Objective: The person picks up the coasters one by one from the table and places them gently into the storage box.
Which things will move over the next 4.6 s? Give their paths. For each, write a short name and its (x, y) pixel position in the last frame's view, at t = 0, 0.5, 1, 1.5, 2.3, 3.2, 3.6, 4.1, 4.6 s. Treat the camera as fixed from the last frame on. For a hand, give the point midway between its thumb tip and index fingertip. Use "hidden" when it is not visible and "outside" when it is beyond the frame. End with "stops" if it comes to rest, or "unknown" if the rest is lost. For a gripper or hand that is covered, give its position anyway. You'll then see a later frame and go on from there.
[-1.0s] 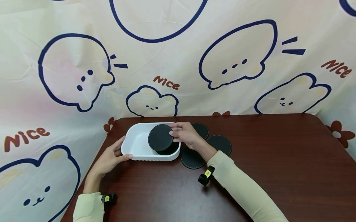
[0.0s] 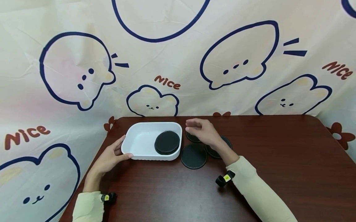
right hand: (182, 125) (201, 130) (217, 130) (227, 130) (225, 132) (217, 142) (219, 140) stops

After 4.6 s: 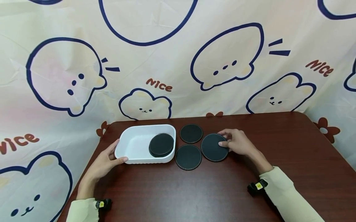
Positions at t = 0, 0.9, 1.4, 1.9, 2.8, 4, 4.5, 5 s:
round black coaster: (215, 147) (211, 146) (209, 143) (204, 142) (187, 139) (169, 137) (164, 137) (161, 138)
right hand: (215, 139) (214, 137) (213, 134) (209, 135) (193, 133) (176, 131) (170, 130) (165, 130)

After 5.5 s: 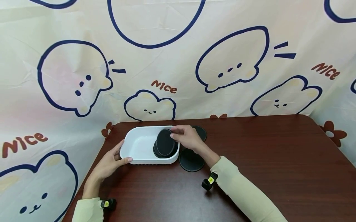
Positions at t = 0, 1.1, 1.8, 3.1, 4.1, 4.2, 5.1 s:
round black coaster: (196, 134) (196, 134) (196, 134) (196, 134) (197, 135) (198, 134) (207, 136)
right hand: (167, 132) (195, 123) (204, 123) (194, 126) (194, 130) (196, 129) (206, 129)

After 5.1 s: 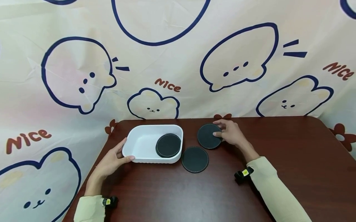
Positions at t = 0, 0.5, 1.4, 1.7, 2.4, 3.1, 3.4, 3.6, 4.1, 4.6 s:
round black coaster: (210, 136) (218, 138) (219, 142) (220, 143) (211, 144) (201, 140) (194, 139) (192, 138) (186, 137) (180, 136)
right hand: (210, 129) (219, 131) (221, 135) (222, 135) (216, 136) (206, 132) (201, 132) (198, 131) (191, 129) (185, 128)

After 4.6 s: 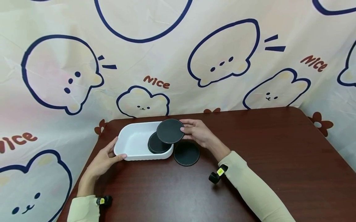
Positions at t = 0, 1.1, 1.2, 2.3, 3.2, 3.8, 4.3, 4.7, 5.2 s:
round black coaster: (171, 131) (160, 131) (160, 131) (160, 140) stops
right hand: (176, 124) (165, 123) (165, 124) (164, 124) (188, 129) (191, 132) (192, 133) (191, 135) (186, 141)

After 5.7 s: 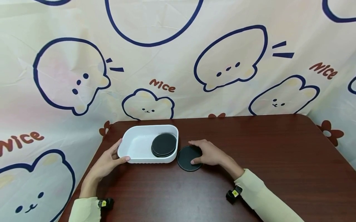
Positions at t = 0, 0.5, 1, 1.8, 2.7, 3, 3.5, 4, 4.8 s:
round black coaster: (191, 158) (191, 160) (191, 160) (192, 157) (190, 156) (190, 156) (193, 153) (192, 145) (181, 135)
right hand: (186, 152) (187, 154) (189, 151) (190, 149) (190, 147) (190, 148) (195, 144) (196, 137) (187, 130)

